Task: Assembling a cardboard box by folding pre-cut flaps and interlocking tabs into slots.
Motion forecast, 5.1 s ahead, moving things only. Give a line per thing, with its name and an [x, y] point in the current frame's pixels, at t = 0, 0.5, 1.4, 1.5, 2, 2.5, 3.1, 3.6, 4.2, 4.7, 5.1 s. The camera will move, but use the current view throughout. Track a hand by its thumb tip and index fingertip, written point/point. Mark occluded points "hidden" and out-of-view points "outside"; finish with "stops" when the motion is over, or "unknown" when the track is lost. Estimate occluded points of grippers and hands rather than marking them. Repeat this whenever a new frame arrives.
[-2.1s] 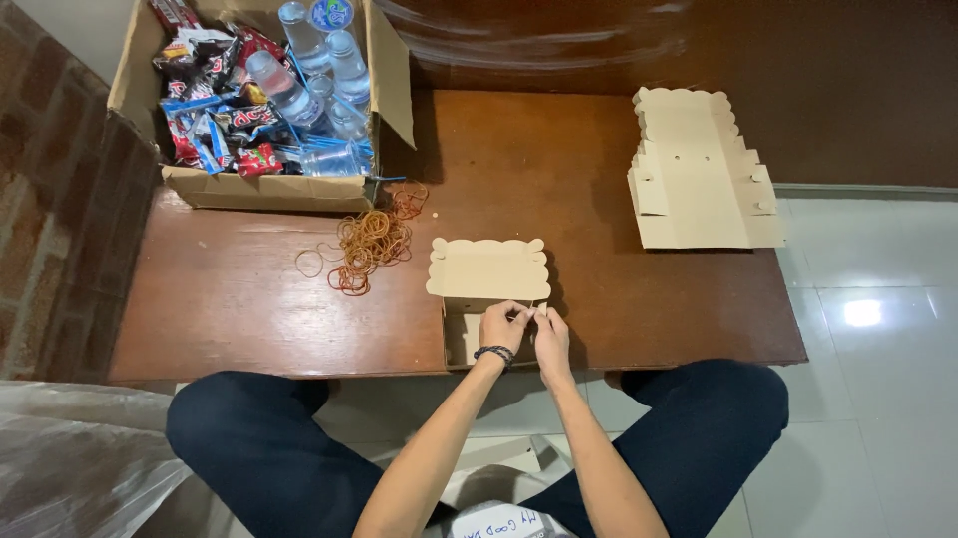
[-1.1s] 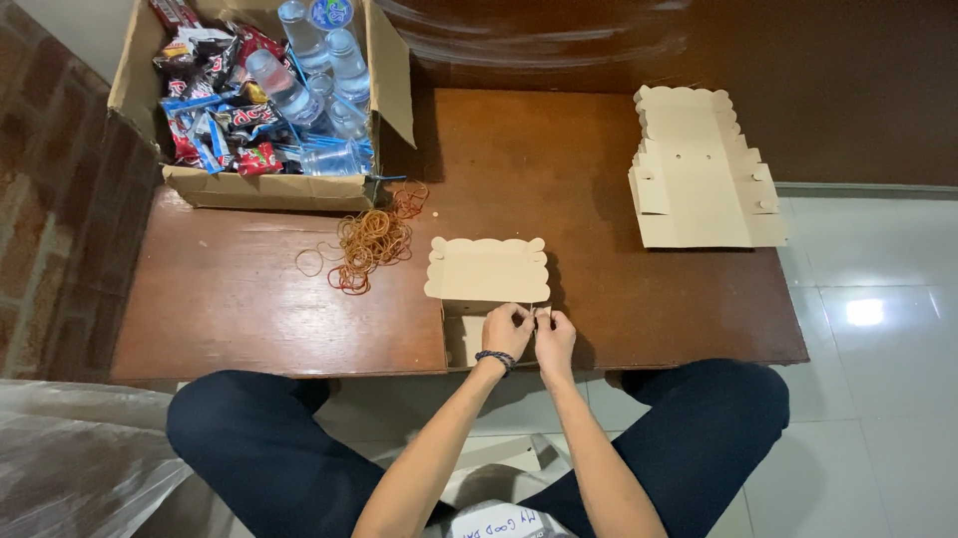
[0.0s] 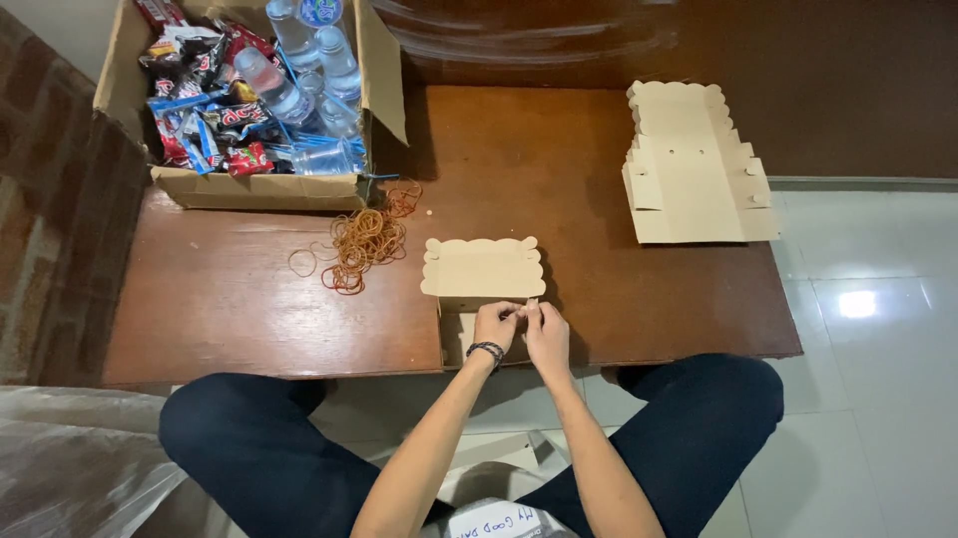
left hand: [522, 314]/[527, 310] [519, 314]/[521, 315] [478, 344]/[481, 335] [450, 343]/[453, 334] [442, 311]/[434, 306] [438, 315]/[440, 312] [441, 320]/[442, 310] [427, 315]/[434, 319] [431, 313]/[433, 315] [435, 315]/[434, 318] [440, 319]/[438, 322]
right hand: [532, 302]/[527, 319] [532, 313]/[532, 309] [528, 314]/[543, 323] [534, 306]/[543, 309] [451, 299]/[463, 309] [443, 304]/[439, 307] [444, 310]/[444, 315] [448, 309]/[449, 320] [443, 309]/[438, 312] stops

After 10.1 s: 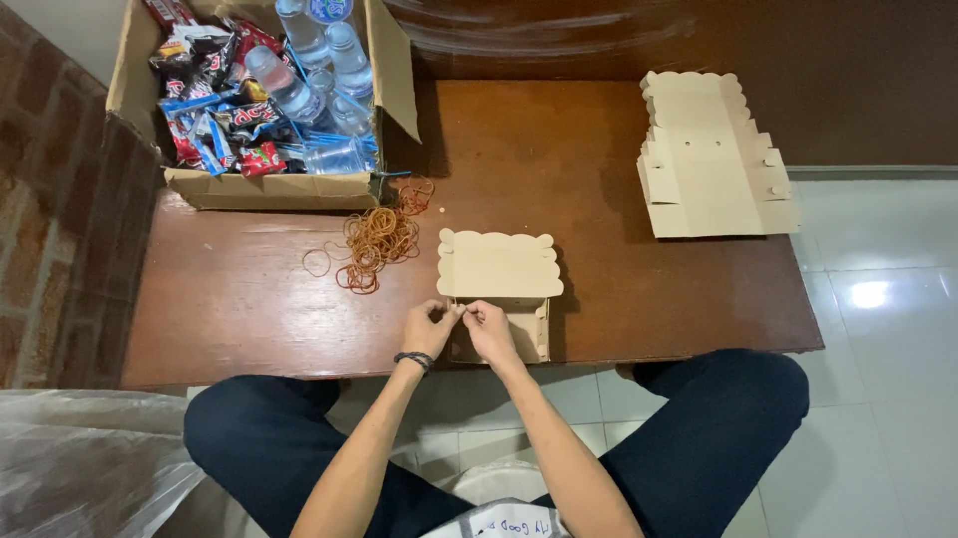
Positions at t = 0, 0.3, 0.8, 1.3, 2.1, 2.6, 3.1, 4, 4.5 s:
left hand: [461, 309]/[454, 312] [453, 308]/[445, 304] [450, 318]/[447, 327] [448, 315]/[445, 340] [442, 293]/[433, 266] [438, 292]/[449, 276] [424, 294]/[454, 292] [441, 292]/[456, 291] [436, 298]/[456, 292]
right hand: [464, 313]/[458, 314] [463, 311]/[459, 315] [518, 309]/[530, 329] [541, 319]/[537, 310] [543, 284]/[549, 267] [556, 293]/[545, 273] [558, 283]/[540, 282] [458, 289]/[462, 284] [493, 290]/[498, 291]

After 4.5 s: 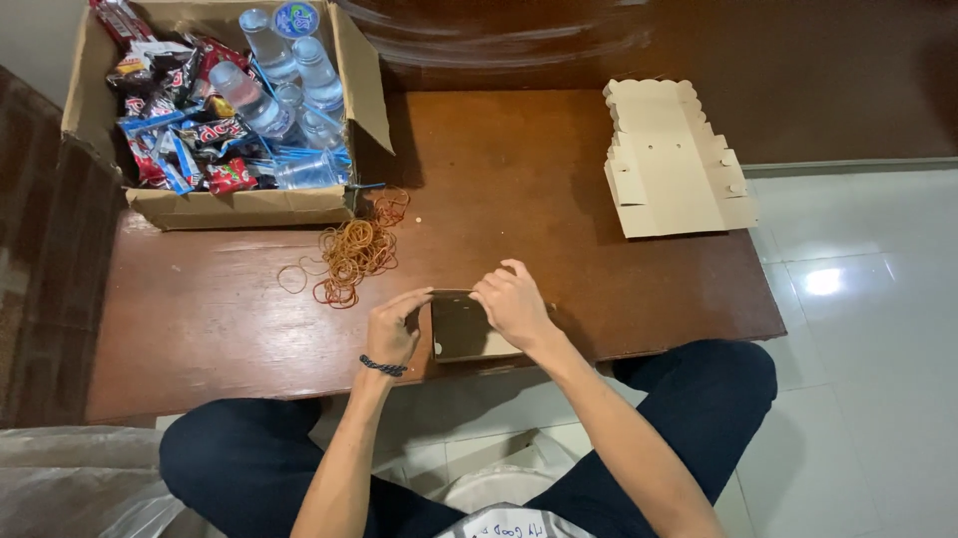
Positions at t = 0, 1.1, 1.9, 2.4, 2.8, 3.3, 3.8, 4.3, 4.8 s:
small folded cardboard box with scalloped lid: [477, 320] [482, 316] [487, 316] [487, 294] stops
left hand: [416, 305]/[435, 298] [428, 301]/[424, 291] [416, 312]/[437, 306] [422, 310]/[430, 297] [429, 308]/[435, 301] [434, 312]/[437, 307] stops
right hand: [472, 294]/[477, 295] [536, 301]/[554, 272] [414, 310]/[431, 314] [442, 307]/[445, 311] [443, 310]/[442, 314] [444, 311]/[444, 316] [444, 310]/[443, 315] [446, 316]/[448, 315] [450, 316]/[448, 315]

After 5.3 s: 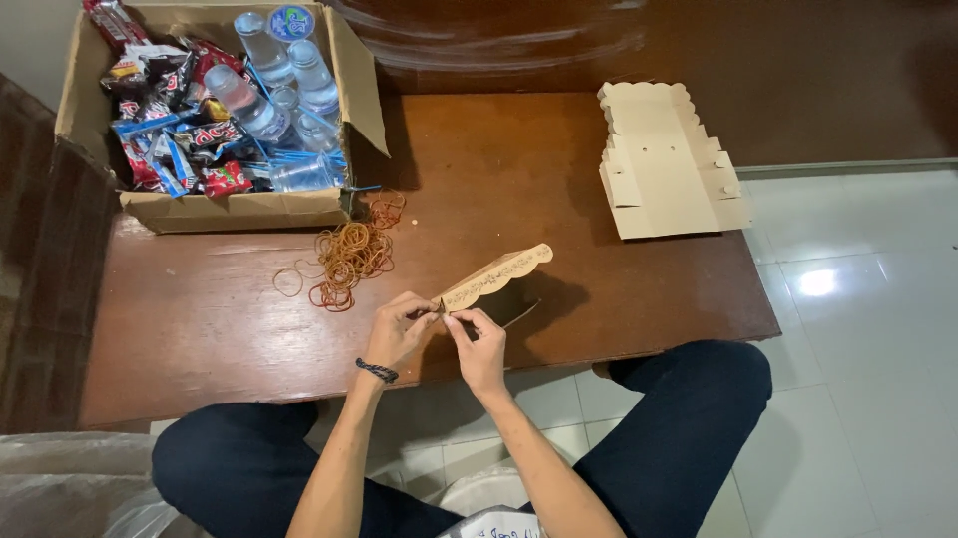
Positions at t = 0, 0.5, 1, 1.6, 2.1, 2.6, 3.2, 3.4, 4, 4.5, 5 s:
small folded cardboard box with scalloped lid: [491, 299] [491, 293] [493, 294] [494, 297] [493, 297] [494, 300] [507, 319] stops
left hand: [435, 314]/[441, 309] [430, 313]/[441, 308] [433, 317]/[444, 314] [434, 313]/[446, 313] [433, 314]/[448, 313] [438, 315]/[445, 308] [448, 323]/[449, 295] [446, 325]/[444, 298] [446, 328]/[450, 303] [454, 321]/[452, 309] [449, 317]/[445, 305]
right hand: [446, 316]/[446, 318] [458, 316]/[454, 308] [450, 319]/[445, 315] [451, 315]/[449, 316] [449, 318]/[450, 318] [454, 315]/[448, 317] [466, 321]/[466, 308] [463, 321]/[462, 311] [455, 319]/[456, 311] [459, 319]/[459, 315] [457, 318]/[450, 318]

